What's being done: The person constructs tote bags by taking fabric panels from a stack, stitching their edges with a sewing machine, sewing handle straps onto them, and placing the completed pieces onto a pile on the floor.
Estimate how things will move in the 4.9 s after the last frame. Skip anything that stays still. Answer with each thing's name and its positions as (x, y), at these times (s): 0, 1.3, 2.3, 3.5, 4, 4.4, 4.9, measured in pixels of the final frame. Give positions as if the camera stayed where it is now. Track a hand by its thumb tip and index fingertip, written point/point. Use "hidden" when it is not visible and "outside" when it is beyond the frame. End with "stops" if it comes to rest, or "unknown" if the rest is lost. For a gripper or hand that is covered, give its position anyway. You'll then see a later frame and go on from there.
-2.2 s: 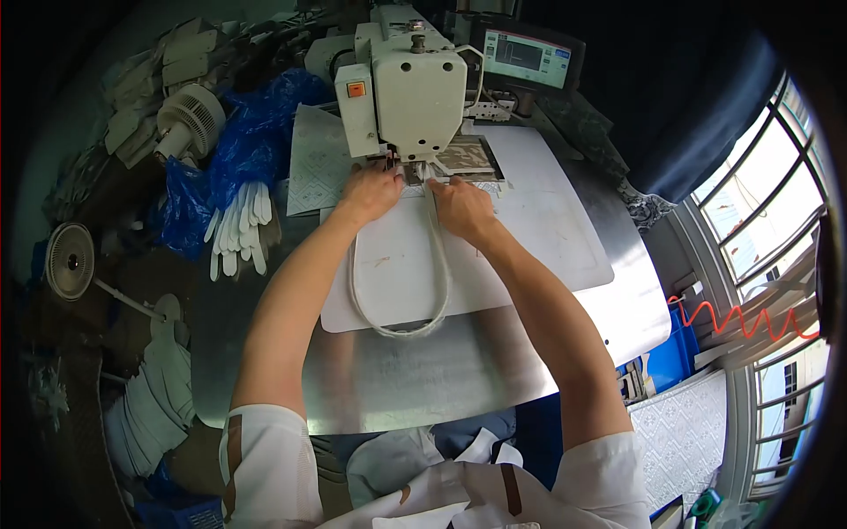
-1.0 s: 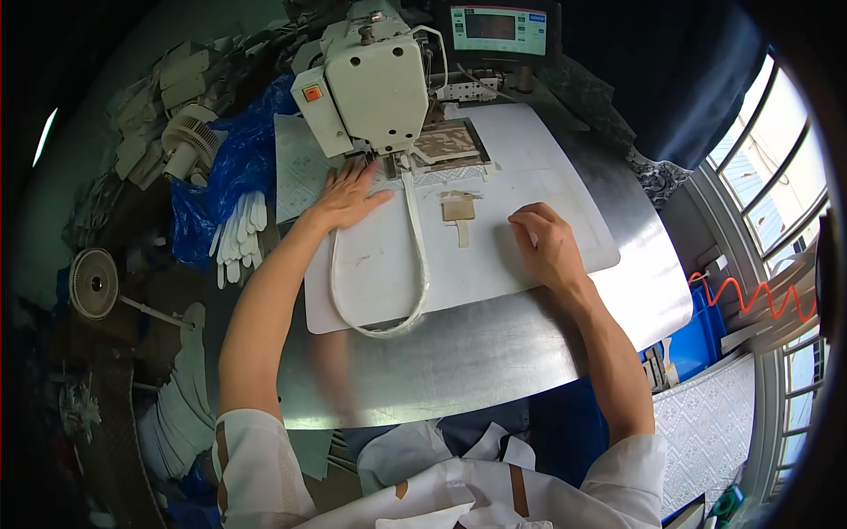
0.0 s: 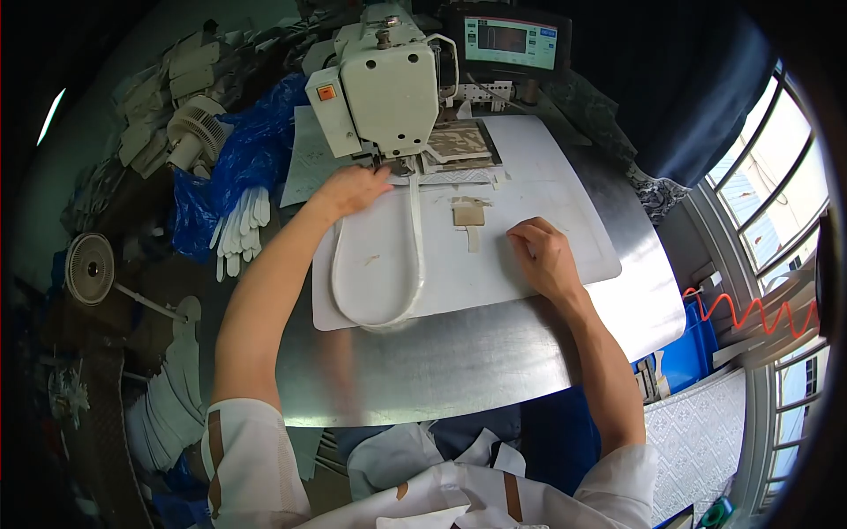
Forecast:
patterned fabric panel with white handle: (322, 169) (321, 161) (142, 418) hidden hidden hidden hidden
left hand: (382, 195)/(382, 171) (341, 195)/(355, 174) (168, 463)/(153, 436) (396, 303)/(419, 287) (392, 301)/(414, 286) (387, 306)/(408, 290) (394, 309)/(412, 293)
right hand: (519, 237)/(513, 233) (537, 227)/(535, 223) (539, 224)/(539, 216) (635, 468)/(666, 450) (673, 462)/(683, 455) (692, 460)/(682, 462) unknown

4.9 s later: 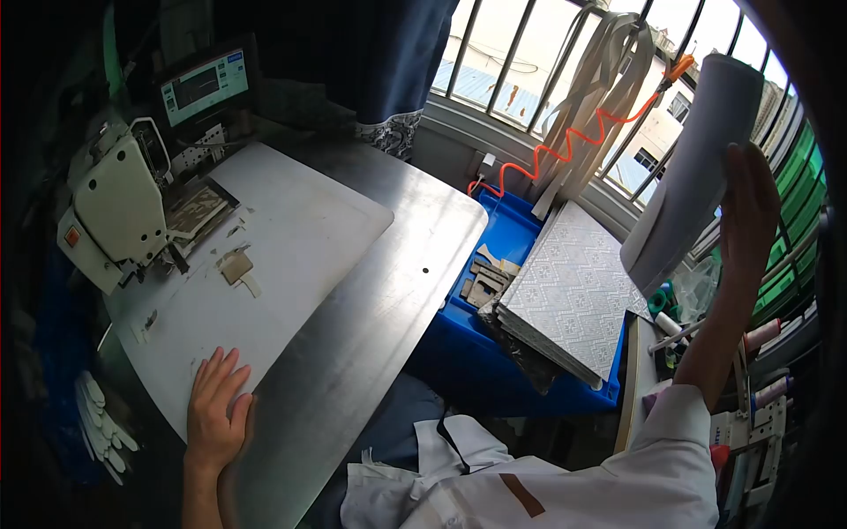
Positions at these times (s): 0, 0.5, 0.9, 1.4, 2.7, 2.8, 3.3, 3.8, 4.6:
white diamond-patterned fabric panel: (695, 172) (356, 356) (361, 370) (254, 311) (214, 260) (210, 258) (192, 252) (189, 255) (182, 264)
left hand: (244, 397)/(245, 372) (203, 363)/(217, 348) (233, 405)/(216, 348) (125, 356)/(116, 301) (144, 279)/(141, 269) (143, 288)/(137, 276) (159, 330)/(151, 300) (145, 314)/(144, 295) (142, 321)/(144, 301)
right hand: (729, 154)/(718, 146) (255, 466)/(253, 449) (261, 379)/(225, 323) (293, 218)/(276, 187) (264, 174)/(252, 167) (259, 177)/(246, 164) (273, 220)/(263, 191) (265, 212)/(266, 176) (257, 208)/(261, 173)

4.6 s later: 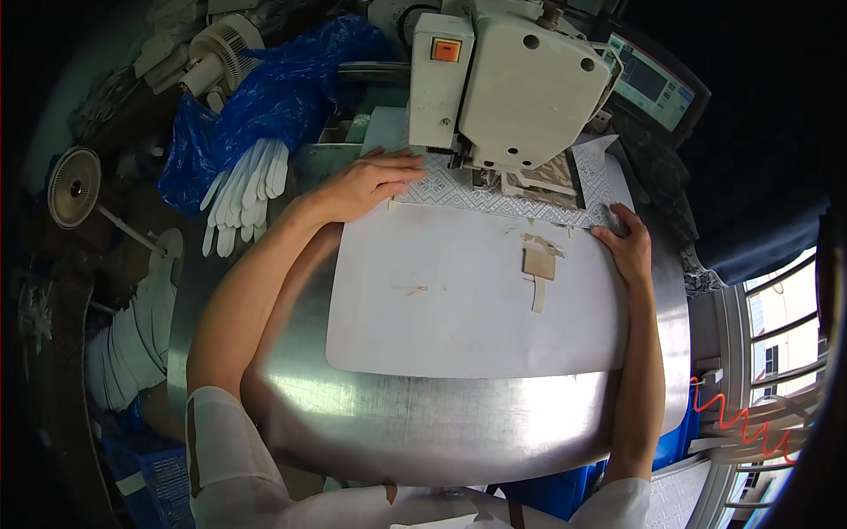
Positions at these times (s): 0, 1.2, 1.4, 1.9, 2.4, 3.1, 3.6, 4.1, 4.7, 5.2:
white diamond-patterned fabric panel: (496, 196) (523, 207) (525, 205) (517, 204) stops
white handle strap: hidden hidden hidden hidden hidden (275, 177) (420, 379) (419, 353) (395, 359) (390, 302)
left hand: (405, 188)/(424, 174) (405, 189)/(425, 175) (405, 189)/(427, 174) (403, 189)/(420, 174) (287, 185)/(288, 164) (305, 222)/(305, 212) (465, 251)/(459, 209) (483, 305)/(482, 285) (487, 311)/(468, 276) (451, 191)/(458, 174)
right hand: (593, 231)/(616, 204) (616, 219)/(623, 210) (616, 219)/(624, 210) (624, 220)/(632, 219) (629, 222)/(629, 220) (625, 218)/(628, 210) (456, 352)/(435, 350) (497, 315)/(470, 343) (501, 277)/(501, 271) (500, 214)/(509, 202)

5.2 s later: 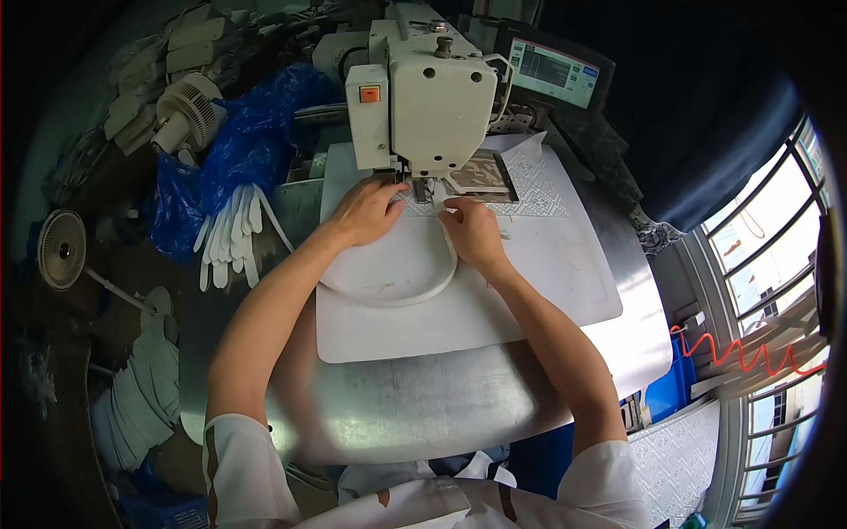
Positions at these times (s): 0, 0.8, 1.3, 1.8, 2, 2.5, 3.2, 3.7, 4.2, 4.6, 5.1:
white diamond-patterned fabric panel: (461, 198) (461, 198) (461, 198) (461, 198) (461, 198) (461, 198) (453, 202) (457, 204) (463, 200) (398, 193) (418, 194)
white handle strap: (364, 300) (361, 299) (361, 304) (359, 303) (360, 303) (361, 317) (352, 301) (352, 301) (352, 301) (306, 329) (315, 326)
left hand: (399, 203)/(403, 188) (404, 207)/(424, 193) (407, 204)/(429, 191) (403, 201)/(412, 189) (401, 198)/(406, 186) (398, 208)/(405, 192) (391, 197)/(395, 187) (393, 217)/(399, 194) (387, 203)/(407, 189) (323, 223)/(345, 203) (326, 215)/(356, 198)
right hand: (444, 213)/(451, 203) (437, 209)/(441, 206) (447, 215)/(441, 203) (454, 217)/(441, 201) (454, 217)/(441, 200) (452, 234)/(445, 215) (526, 216)/(524, 197) (532, 218)/(528, 205) (542, 218)/(531, 200) (486, 223)/(486, 223) (474, 230)/(475, 223)

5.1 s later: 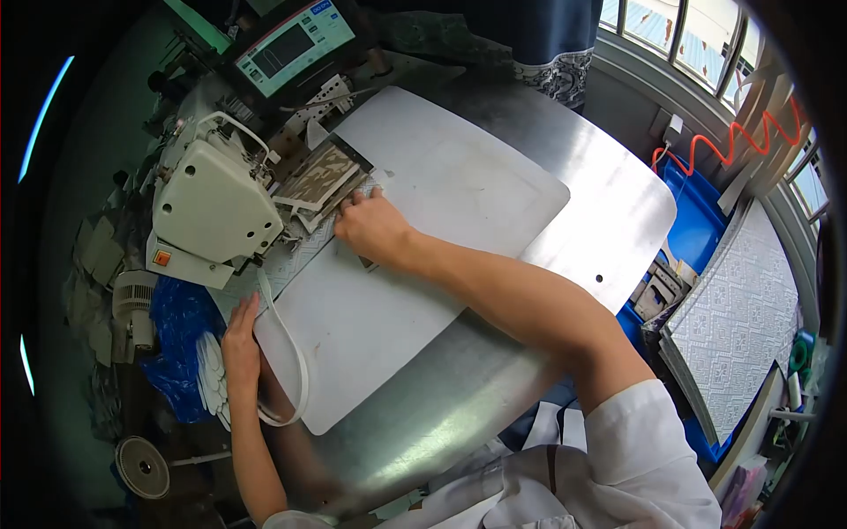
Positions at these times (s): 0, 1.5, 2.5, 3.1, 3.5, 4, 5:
white diamond-patterned fabric panel: (285, 255) (284, 258) (271, 266) (272, 266) (251, 275) stops
white handle strap: (282, 422) (281, 423) (296, 419) (299, 420) (295, 422) (323, 423) (400, 466)
right hand: (356, 237)/(355, 228) (355, 235)/(353, 225) (349, 225)/(335, 222) (352, 226)/(340, 226) (356, 224)/(344, 224) (319, 359)/(287, 371) (360, 432)/(384, 440)

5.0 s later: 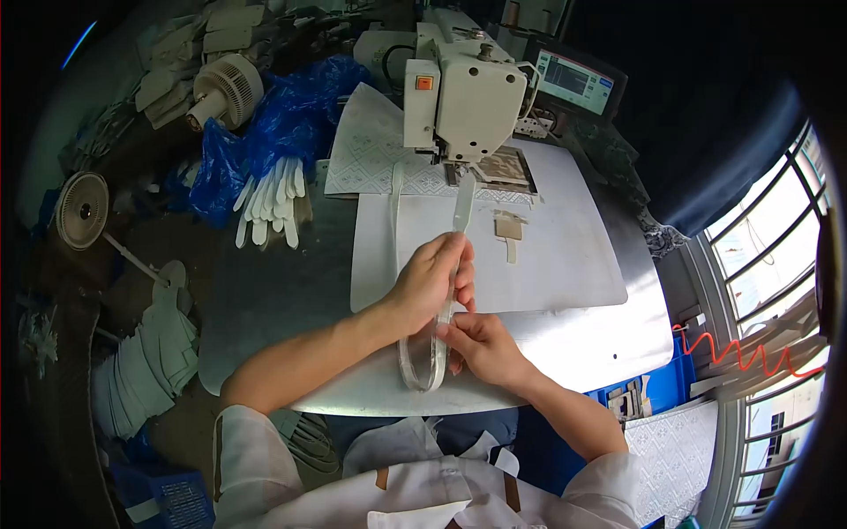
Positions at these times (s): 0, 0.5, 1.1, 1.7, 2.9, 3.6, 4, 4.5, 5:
white diamond-patterned fabric panel: (404, 165) (404, 165) (404, 165) (404, 165) (404, 165) (404, 165) (383, 163) (391, 162) (396, 151)
white handle strap: (423, 387) (405, 391) (425, 327) (426, 335) (447, 329) (447, 329) (446, 328) (460, 320) (438, 309)
left hand: (457, 236)/(475, 264) (484, 292)/(480, 315) (448, 215)/(449, 210) (440, 183)/(457, 177) (439, 181)/(439, 166) (436, 182)/(435, 166) (443, 194)/(434, 166) (457, 197)/(441, 177) (441, 188)/(436, 189)
right hand: (435, 333)/(437, 355) (524, 209)/(515, 222) (467, 192)/(472, 189) (466, 190)/(469, 194) (501, 187)/(497, 172) (612, 422)/(627, 405) (570, 349)/(572, 313) (518, 310)/(516, 278) (497, 314)/(496, 284)

